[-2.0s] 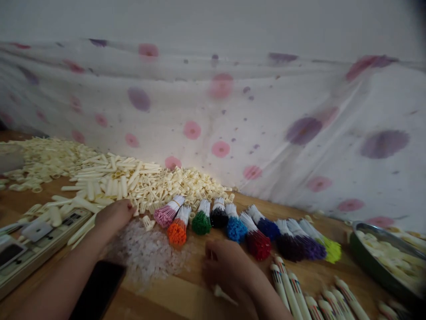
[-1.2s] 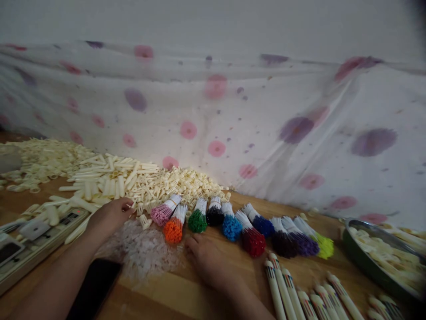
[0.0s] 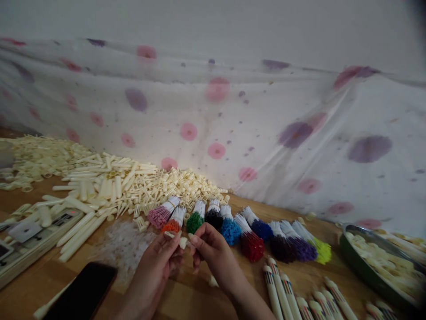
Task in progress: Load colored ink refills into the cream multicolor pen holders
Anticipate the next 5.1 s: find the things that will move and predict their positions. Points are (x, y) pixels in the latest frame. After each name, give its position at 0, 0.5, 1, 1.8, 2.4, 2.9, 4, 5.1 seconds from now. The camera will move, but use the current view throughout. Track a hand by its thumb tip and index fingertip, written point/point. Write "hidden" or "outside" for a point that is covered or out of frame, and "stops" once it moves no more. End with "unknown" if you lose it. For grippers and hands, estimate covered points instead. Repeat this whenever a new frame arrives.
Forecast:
cream pen refill holder: (178, 240) (182, 244) (188, 252) (188, 250) (189, 245) (189, 245) (187, 251) (197, 282)
left hand: (184, 235)/(184, 237) (188, 240)/(183, 245) (191, 240)/(184, 275) (189, 238)/(179, 270) (186, 234)/(184, 270) (186, 238)/(180, 265) (190, 251)/(181, 273) (141, 221)/(138, 212)
right hand: (192, 235)/(197, 241) (192, 232)/(199, 243) (196, 238)/(196, 247) (198, 240)/(194, 246) (197, 235)/(204, 250) (195, 234)/(200, 252) (192, 242)/(198, 258) (203, 248)/(204, 254)

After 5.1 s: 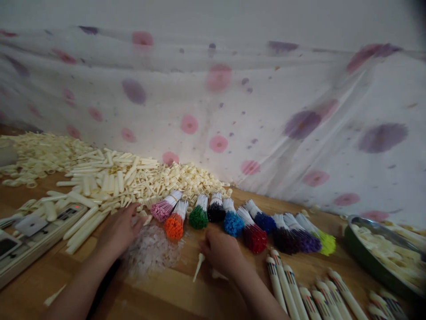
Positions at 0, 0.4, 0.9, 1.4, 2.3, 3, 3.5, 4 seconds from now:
cream pen refill holder: hidden hidden hidden (169, 209) (190, 230) (197, 229) stops
left hand: (144, 215)/(141, 206) (128, 206)/(129, 202) (141, 204)/(140, 197) (178, 213)/(177, 212) (193, 230)/(194, 227) (196, 218)/(196, 233) (208, 235)/(199, 236) (199, 223)/(196, 246)
right hand: (206, 241)/(207, 246) (184, 260)/(183, 254) (189, 250)/(182, 250) (199, 222)/(200, 229) (207, 225)/(204, 239) (207, 222)/(205, 237) (208, 218)/(212, 238) (206, 218)/(211, 236)

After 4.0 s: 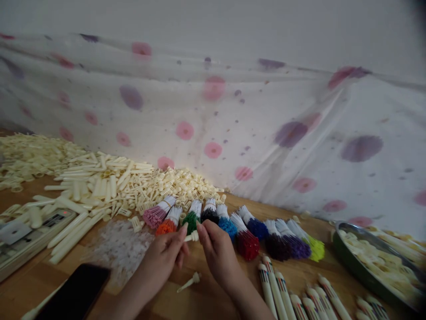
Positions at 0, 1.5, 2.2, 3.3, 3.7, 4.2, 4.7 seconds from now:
cream pen refill holder: (191, 237) (187, 238) (190, 271) stops
cream pen refill holder: hidden hidden hidden (154, 227) (172, 234) (175, 237) (177, 241)
left hand: (191, 230)/(187, 254) (185, 237)/(186, 254) (109, 215)/(108, 211) (152, 220)/(150, 225) (169, 233)/(170, 230) (176, 235)/(173, 235) (181, 238)/(177, 240)
right hand: (198, 224)/(203, 243) (193, 230)/(199, 247) (199, 244)/(199, 254) (176, 262)/(171, 262) (183, 240)/(181, 239) (185, 240)/(183, 245) (187, 238)/(184, 250)

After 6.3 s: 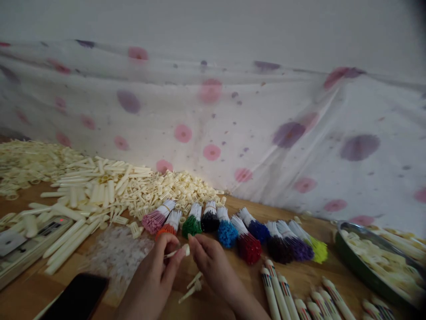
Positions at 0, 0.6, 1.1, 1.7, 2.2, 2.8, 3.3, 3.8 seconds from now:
cream pen refill holder: (180, 252) (179, 250) (182, 250) (183, 266) (183, 272) hidden hidden hidden
left hand: (179, 248)/(179, 255) (183, 250)/(176, 266) (187, 252)/(182, 254) (185, 257)/(188, 278) (191, 277)/(184, 303) (129, 232)/(131, 238) (145, 225)/(143, 223) (141, 229)/(143, 231)
right hand: (189, 238)/(197, 257) (190, 236)/(197, 255) (191, 236)/(199, 255) (189, 246)/(196, 262) (188, 255)/(198, 271) (189, 266)/(196, 274) (176, 266)/(173, 266) (177, 269)/(172, 263)

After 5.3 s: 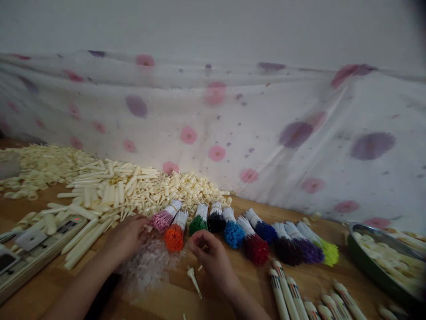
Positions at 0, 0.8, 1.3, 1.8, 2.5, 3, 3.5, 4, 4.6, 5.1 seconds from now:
cream pen refill holder: (148, 228) (177, 231) (189, 246) (193, 249) (193, 251) (193, 253) (194, 250) (192, 252) (195, 249) (198, 244)
left hand: (143, 231)/(154, 228) (179, 220)/(181, 236) (193, 231)/(198, 245) (195, 234)/(195, 256) (200, 239)/(197, 255) (201, 242)/(190, 260) (202, 238)/(196, 255) (201, 239)/(186, 260) (199, 231)/(188, 265) (197, 236)/(194, 259)
right hand: (189, 246)/(191, 247) (199, 236)/(201, 240) (200, 241)/(201, 247) (197, 240)/(203, 258) (198, 246)/(196, 255) (196, 245)/(197, 260) (196, 240)/(204, 256) (198, 245)/(199, 258) (201, 241)/(204, 258) (201, 235)/(205, 252)

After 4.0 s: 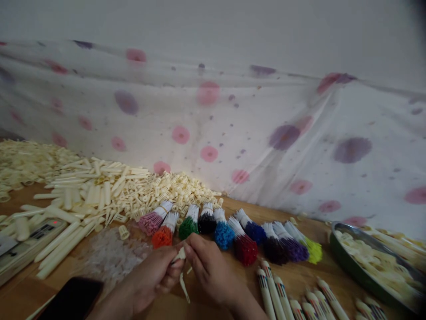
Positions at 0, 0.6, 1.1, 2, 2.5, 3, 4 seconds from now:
cream pen refill holder: (180, 255) (181, 253) (183, 248) (198, 256) (179, 287) stops
left hand: (189, 242)/(173, 264) (187, 233)/(175, 269) (186, 239)/(181, 262) (108, 219)/(107, 212) (118, 218)/(117, 210) (118, 214)/(116, 207) (162, 277)/(168, 272)
right hand: (186, 248)/(187, 261) (190, 243)/(193, 261) (189, 237)/(194, 255) (201, 258)/(204, 266) (165, 278)/(161, 271) (168, 271)/(163, 267) (169, 262)/(173, 263)

